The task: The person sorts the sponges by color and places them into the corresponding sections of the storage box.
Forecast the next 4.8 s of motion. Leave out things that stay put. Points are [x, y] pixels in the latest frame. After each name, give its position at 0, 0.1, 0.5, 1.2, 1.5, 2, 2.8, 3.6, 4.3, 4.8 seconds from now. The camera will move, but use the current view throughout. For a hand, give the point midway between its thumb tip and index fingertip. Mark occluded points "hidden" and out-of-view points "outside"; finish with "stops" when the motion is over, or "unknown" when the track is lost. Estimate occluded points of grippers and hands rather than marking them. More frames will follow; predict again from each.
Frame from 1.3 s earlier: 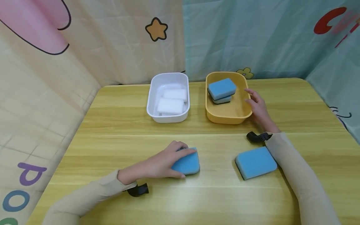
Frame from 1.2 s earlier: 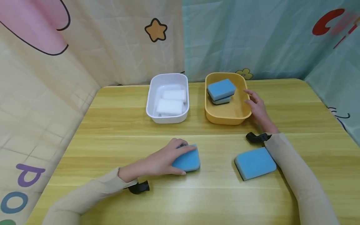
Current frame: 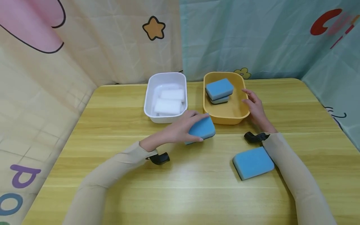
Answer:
blue sponge with dark scouring pad: [201, 129] [202, 127] [207, 117] [215, 105] [217, 101] [222, 102] [227, 101] [223, 104] stops
left hand: [205, 128] [206, 126] [212, 115] [219, 102] [221, 99] [226, 100] [232, 100] [232, 99] [229, 95] [230, 99]

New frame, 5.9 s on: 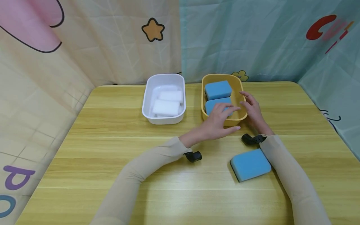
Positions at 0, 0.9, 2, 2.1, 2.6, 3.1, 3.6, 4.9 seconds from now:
blue sponge with dark scouring pad: [250, 165] [250, 165] [250, 165] [250, 165] [253, 166] [253, 166] [251, 163] [243, 137]
left hand: [240, 119] [245, 144] [250, 165] [250, 167] [251, 172] [250, 171] [247, 166] [239, 141]

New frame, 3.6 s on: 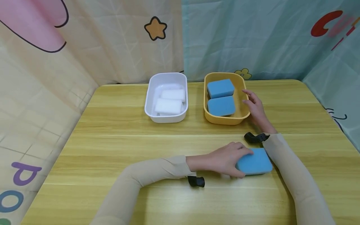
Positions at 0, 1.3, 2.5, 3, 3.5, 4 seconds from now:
blue sponge with dark scouring pad: [253, 162] [246, 136] [234, 104] [232, 103] [230, 103] [229, 105]
left hand: [250, 165] [241, 140] [231, 107] [228, 104] [226, 104] [225, 102]

